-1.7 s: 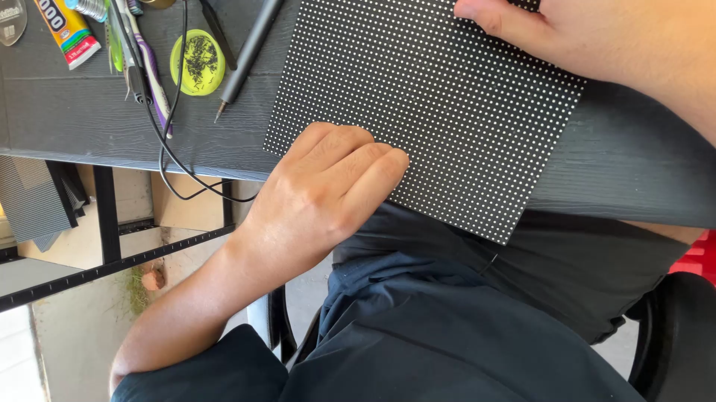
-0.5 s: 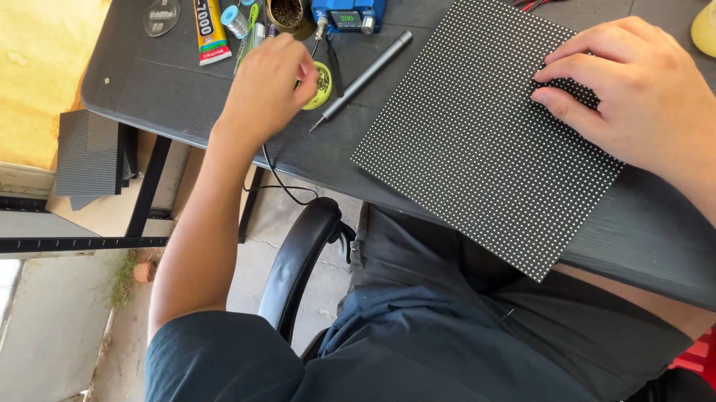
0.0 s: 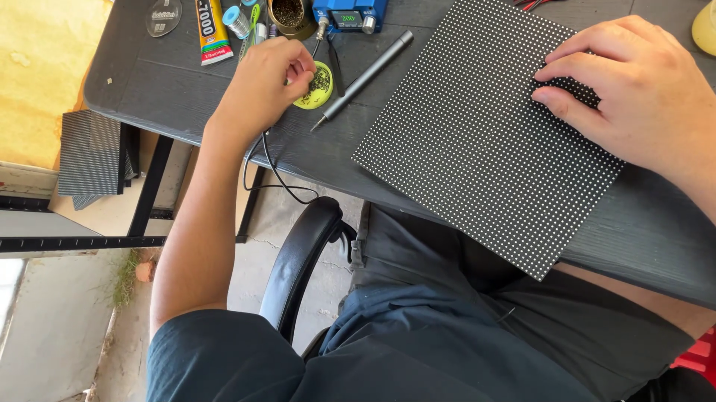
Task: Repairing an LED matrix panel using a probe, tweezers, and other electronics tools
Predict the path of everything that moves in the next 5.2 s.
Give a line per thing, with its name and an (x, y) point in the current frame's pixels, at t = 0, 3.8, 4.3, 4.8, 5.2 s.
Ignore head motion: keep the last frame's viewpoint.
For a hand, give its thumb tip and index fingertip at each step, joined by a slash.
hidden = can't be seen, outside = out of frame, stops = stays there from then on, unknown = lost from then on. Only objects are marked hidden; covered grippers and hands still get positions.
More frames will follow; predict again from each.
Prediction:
black tweezers: (335, 67) (335, 67) (335, 67) (335, 67) (361, 98)
left hand: (302, 75)/(307, 75) (485, 192)/(495, 196) (338, 77)/(339, 67) (326, 75)/(351, 69) (320, 64)/(337, 59)

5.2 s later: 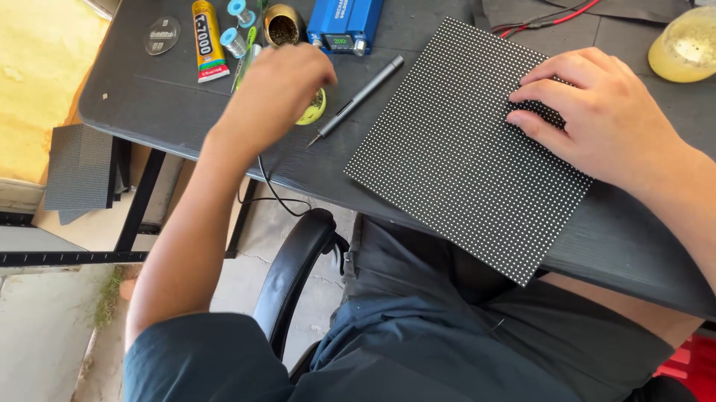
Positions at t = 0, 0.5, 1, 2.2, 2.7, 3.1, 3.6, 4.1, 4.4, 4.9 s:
black tweezers: (356, 121) (400, 176) (421, 205) (425, 201) (420, 209) (420, 211) (422, 211) (396, 196) (356, 179) (302, 141)
left hand: (311, 86)/(327, 81) (425, 185)/(423, 175) (455, 202)/(437, 197) (461, 193)/(444, 194) (458, 204)/(437, 199) (459, 208)/(437, 200) (460, 208)/(438, 201) (424, 188)/(404, 185) (380, 169)/(362, 167) (315, 136)/(313, 126)
right hand: (513, 116)/(517, 101) (487, 131)/(495, 122) (470, 156)/(477, 141) (472, 160)/(479, 147) (470, 175)/(474, 164) (467, 190)/(473, 172) (466, 204)/(472, 176) (466, 209)/(469, 175) (465, 209)/(469, 173) (472, 192)/(470, 165)

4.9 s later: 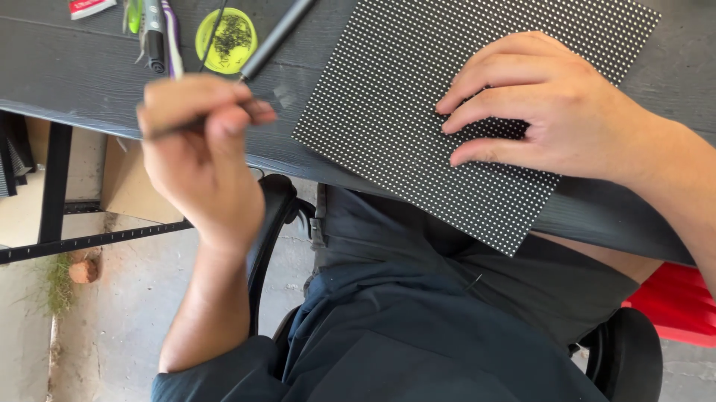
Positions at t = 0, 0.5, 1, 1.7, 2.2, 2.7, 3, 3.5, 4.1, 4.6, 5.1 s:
black tweezers: (207, 119) (188, 35) (181, 22) (273, 56) (405, 90) (399, 94) (393, 91) (425, 166) (444, 181) stops
left hand: (223, 112)/(222, 93) (199, 47)/(195, 30) (199, 41)/(199, 29) (296, 65)/(294, 55) (418, 104)/(432, 91) (416, 104)/(428, 96) (410, 102)/(418, 91) (443, 167)/(450, 164) (458, 181)/(466, 186) (459, 181)/(465, 183) (454, 178)/(462, 174)
right hand: (450, 165)/(448, 130) (511, 79)/(466, 93) (491, 93)/(462, 90) (453, 128)/(450, 94) (452, 128)/(452, 110) (455, 124)/(453, 117) (457, 122)/(452, 116) (464, 102)/(462, 98) stops

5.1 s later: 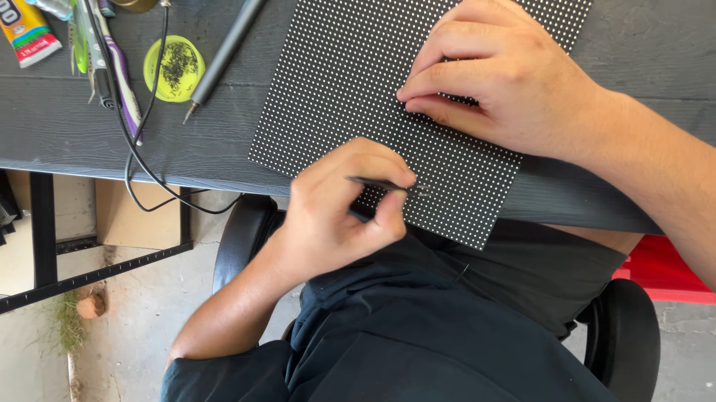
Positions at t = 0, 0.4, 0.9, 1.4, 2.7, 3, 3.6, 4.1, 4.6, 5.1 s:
black tweezers: (385, 184) (333, 127) (337, 132) (341, 134) (424, 213) (425, 215) (331, 170) (109, 99) (103, 59) (101, 58)
left hand: (398, 182)/(404, 179) (352, 123)/(350, 115) (358, 122)/(357, 118) (363, 124)/(362, 124) (446, 204)/(447, 212) (447, 204)/(449, 213) (360, 164)/(357, 162) (140, 82)/(133, 75) (131, 73)/(119, 59) (127, 69)/(120, 59)
right hand: (402, 100)/(404, 96) (404, 116)/(402, 108) (404, 121)/(403, 112) (406, 132)/(404, 121) (422, 89)/(423, 78) (423, 93)/(424, 78) unknown

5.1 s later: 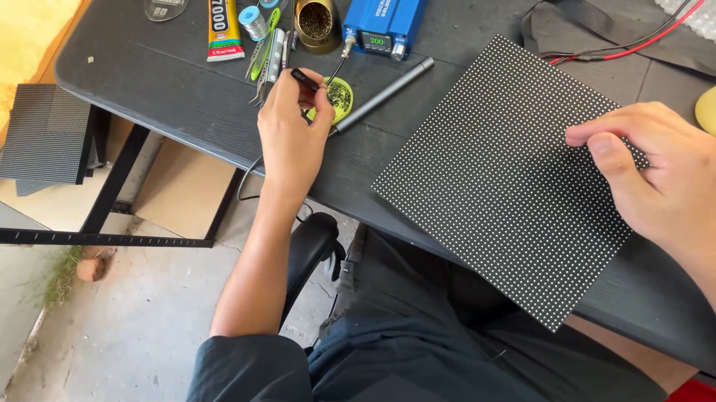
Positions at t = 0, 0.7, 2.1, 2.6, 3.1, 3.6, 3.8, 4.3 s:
black tweezers: (308, 83) (315, 84) (486, 167) (500, 184) (501, 186) (546, 293) (554, 298) (555, 299)
left hand: (319, 95)/(320, 87) (323, 99)/(324, 88) (501, 177)/(502, 162) (515, 186)/(525, 182) (517, 188)/(523, 186) (562, 291)/(570, 293) (571, 297)/(578, 301) (569, 295)/(579, 300)
right hand: (598, 127)/(574, 134) (584, 139)/(567, 144) (534, 218)/(528, 186) (538, 204)/(533, 198) (534, 210)/(532, 200) (560, 172)/(560, 167) (555, 178)/(557, 170) (551, 180)/(557, 170)

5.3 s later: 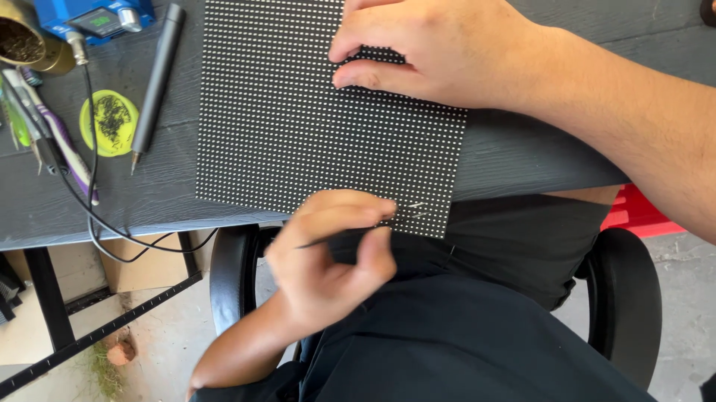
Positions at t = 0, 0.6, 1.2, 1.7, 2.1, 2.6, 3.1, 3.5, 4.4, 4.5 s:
black tweezers: (349, 229) hidden hidden (60, 111) stops
gray pen-shaped electric screwdriver: (157, 84) (157, 84) (157, 84) (157, 84) (147, 80) (27, 95) (176, 91) (128, 145) (241, 133) (245, 135)
left hand: (381, 224)/(369, 217) (8, 186)/outside (40, 147)/(35, 160) (152, 120)/(127, 113) (147, 106)/(133, 97) (90, 177)/(126, 129) (258, 148)/(227, 128) (206, 162)/(223, 118) (304, 169)/(302, 153) (304, 168)/(304, 154)
right hand: (339, 80)/(335, 61) (312, 35)/(310, 45) (566, 108)/(493, 86) (478, 224)/(482, 138) (438, 291)/(436, 172) (421, 272)/(415, 149) (419, 254)/(418, 139) (422, 249)/(421, 142) (422, 266)/(414, 148) (421, 265)/(416, 147)

